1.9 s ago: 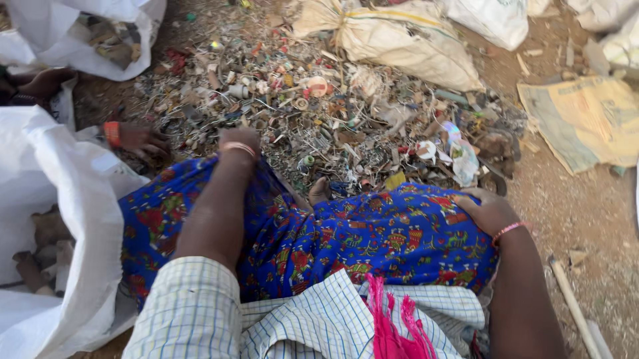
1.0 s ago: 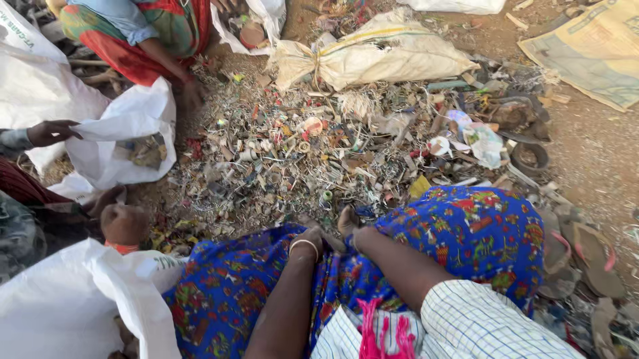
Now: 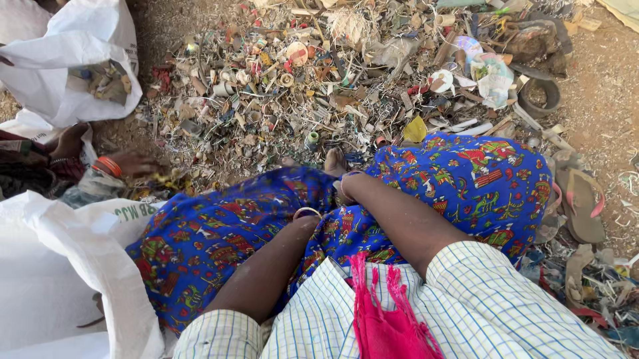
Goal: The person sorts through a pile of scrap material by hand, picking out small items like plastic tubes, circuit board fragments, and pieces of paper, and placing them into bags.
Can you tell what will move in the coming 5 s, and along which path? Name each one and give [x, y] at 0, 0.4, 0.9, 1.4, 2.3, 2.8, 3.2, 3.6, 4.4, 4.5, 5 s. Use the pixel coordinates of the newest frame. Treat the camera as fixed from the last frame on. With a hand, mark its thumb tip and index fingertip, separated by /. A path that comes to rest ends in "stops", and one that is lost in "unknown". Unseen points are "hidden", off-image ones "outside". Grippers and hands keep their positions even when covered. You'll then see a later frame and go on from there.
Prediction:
blue crumpled scrap: hidden hidden hidden hidden hidden hidden [361, 168] [347, 157] [287, 114] stops
left hand: [333, 218]/[323, 201] [311, 185]/[302, 173] [315, 175]/[315, 172] [323, 194]/[318, 184] [312, 193]/[300, 182] [346, 219]/[338, 206] [310, 154]/[304, 153] [309, 152]/[300, 157] [306, 149]/[298, 141] [300, 138]/[296, 132] [294, 124]/[291, 114]
right hand: [346, 196]/[339, 183] [343, 178]/[343, 175] [332, 162]/[326, 157] [333, 176]/[334, 149] [366, 204]/[370, 201] [363, 192]/[358, 192] [366, 153]/[364, 165] [371, 121]/[365, 141] [348, 80]/[334, 91] [343, 80]/[324, 94] [309, 72]/[288, 97]

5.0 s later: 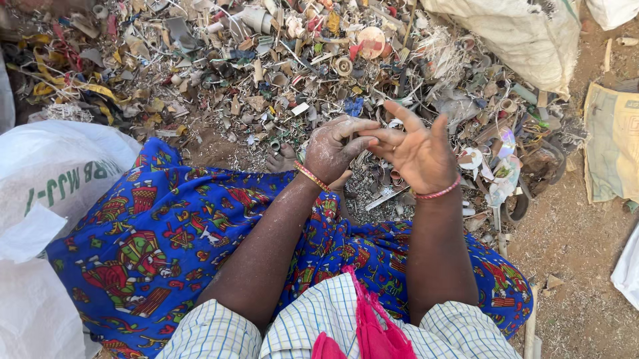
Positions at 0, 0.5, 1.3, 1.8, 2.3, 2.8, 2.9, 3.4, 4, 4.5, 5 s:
blue crumpled scrap: [353, 107] [353, 107] [363, 60] [371, 64] stops
short white plastic tube: hidden hidden hidden hidden hidden hidden hidden hidden [413, 162] [345, 154] [345, 145]
left hand: [375, 142]/[375, 125] [346, 113]/[344, 99] [342, 119]/[343, 104] [342, 121]/[341, 107] [345, 123]/[344, 110] [346, 123]/[345, 111] [347, 124]/[345, 111] [347, 132]/[347, 118] [378, 164]/[376, 146] [353, 159]/[341, 134] [350, 160]/[362, 144]
right hand: [449, 113]/[383, 103] [361, 172]/[361, 176] [381, 106]/[383, 99] [374, 129]/[374, 102] [445, 135]/[446, 125] [414, 144]/[407, 120] [399, 156]/[397, 138] [416, 163]/[420, 154] [419, 161]/[416, 145] [363, 182]/[359, 178] [391, 156]/[393, 148]

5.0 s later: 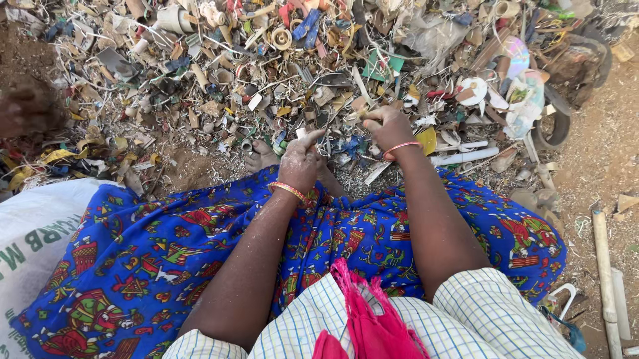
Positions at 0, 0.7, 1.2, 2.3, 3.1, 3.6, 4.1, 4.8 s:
yellow plastic piece: [426, 140] [426, 140] [426, 140] [378, 114] [337, 130] [332, 125] [315, 124] [307, 138]
white slotted plastic bar: [377, 173] [377, 173] [377, 173] [377, 173] [369, 141] [361, 112] [328, 124] [320, 140]
short white plastic tube: [302, 135] [319, 135] hidden [306, 138] [301, 132] [301, 130] hidden hidden
small orange cap: [391, 154] [391, 154] [366, 126] [329, 137] hidden hidden hidden hidden
left hand: [312, 149]/[321, 127] [335, 143]/[337, 149] [327, 145]/[328, 125] [330, 136]/[330, 136] [328, 138]/[329, 138] [324, 136]/[327, 134] [326, 138]/[328, 147] [327, 137]/[330, 149]
right hand: [365, 127]/[367, 116] [382, 138]/[380, 130] [359, 130]/[357, 129] [389, 117]/[387, 111] [386, 157]/[385, 152] [368, 125]/[361, 118] [339, 139]/[339, 111] [372, 136]/[381, 107]

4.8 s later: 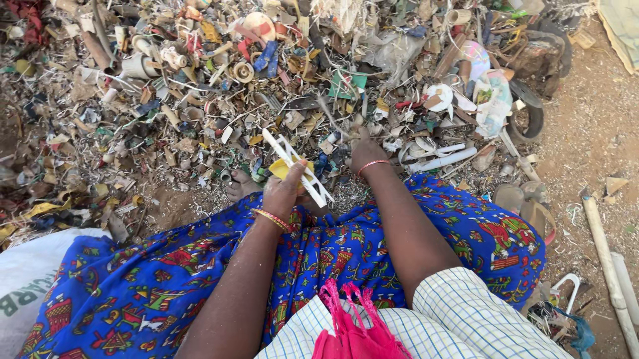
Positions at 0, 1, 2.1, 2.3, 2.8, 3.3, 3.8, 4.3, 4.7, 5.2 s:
yellow plastic piece: [283, 168] [289, 174] [280, 177] [281, 177] [276, 175] [276, 175] [280, 173] [260, 181] [233, 179] [235, 176]
white slotted plastic bar: [297, 168] [303, 173] [294, 175] [295, 176] [289, 171] [289, 172] [292, 170] [268, 174] [238, 172] [241, 168]
curved white plastic strip: [332, 119] [344, 106] [298, 124] [302, 126] [388, 54] [317, 117] [386, 71] [359, 100] [287, 101] [331, 16]
left hand: [301, 164]/[307, 175] [316, 170]/[317, 174] [307, 173]/[309, 169] [307, 173]/[309, 167] [302, 167]/[298, 156] [303, 168]/[298, 157] [305, 165]/[297, 161] [283, 162]/[275, 159] [254, 158]/[247, 156] [256, 156]/[250, 155]
right hand: [349, 154]/[354, 126] [358, 138]/[351, 132] [318, 174]/[323, 170] [321, 175]/[326, 172] [366, 111]/[362, 107] [334, 152]/[339, 145] [374, 118]/[368, 114] [344, 134]/[351, 128] [304, 146]/[305, 129] [318, 69]/[314, 67]

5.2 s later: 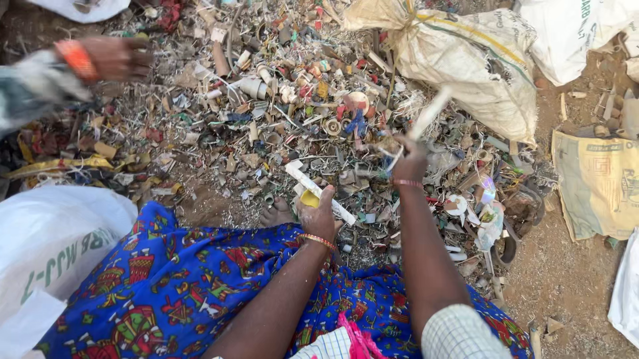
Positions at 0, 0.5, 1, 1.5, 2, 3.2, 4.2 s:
yellow plastic piece: [310, 198] [310, 198] [314, 198] [312, 200] [313, 191] [281, 190] [318, 205]
white slotted plastic bar: [321, 194] [323, 195] [324, 193] [328, 197] [329, 195] [299, 194] [332, 213]
curved white plastic strip: [427, 115] [369, 102] [464, 92] [426, 82] [444, 137] hidden hidden
blue crumpled scrap: [355, 125] [355, 125] [438, 129] [412, 111] [430, 171] hidden hidden
tuft of white fibres: [426, 116] [426, 116] [426, 116] [419, 136] [412, 154] hidden hidden
beige plastic bottle: hidden hidden hidden hidden hidden [415, 145] [391, 156]
left hand: [329, 189]/[316, 186] [332, 189]/[319, 183] [336, 191]/[323, 184] [337, 194]/[326, 187] [338, 194]/[332, 188] [312, 192]/[304, 190] [341, 214]/[337, 210]
right hand: [396, 145]/[393, 141] [372, 150]/[368, 135] [445, 127]/[442, 124] [402, 126]/[414, 100] [416, 174]/[421, 163] outside [396, 161]/[394, 143]

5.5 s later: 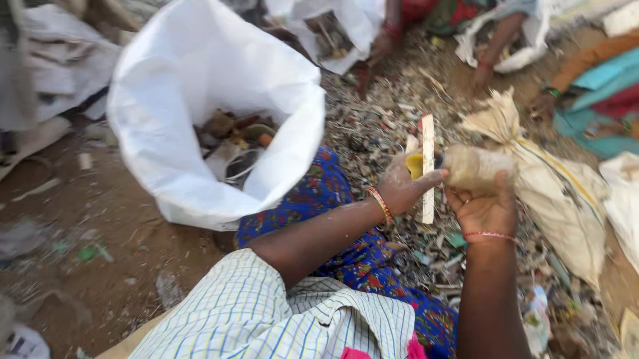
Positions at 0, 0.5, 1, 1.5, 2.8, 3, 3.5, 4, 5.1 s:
yellow plastic piece: [414, 165] [211, 166] [247, 165] hidden hidden hidden hidden hidden hidden
white slotted plastic bar: [427, 169] [212, 124] hidden hidden hidden hidden hidden hidden hidden
green flat plastic fragment: [456, 240] [456, 240] [456, 240] [456, 240] [417, 239] [411, 218] [410, 223] [410, 223] [407, 194]
left hand: [441, 177]/[431, 165] [224, 131]/[192, 96] [428, 215]/[422, 190] [417, 250]/[406, 236] [421, 240]/[414, 229] [411, 219]/[407, 217] [407, 219]/[404, 219] [410, 221]/[406, 220] [408, 187]/[404, 186]
right hand: [503, 174]/[478, 158] [321, 163]/[333, 123] [527, 265]/[524, 258] [470, 260]/[469, 260] [437, 252]/[434, 247] [449, 236]/[457, 232] [460, 248]/[461, 250] outside [376, 228]/[391, 216]

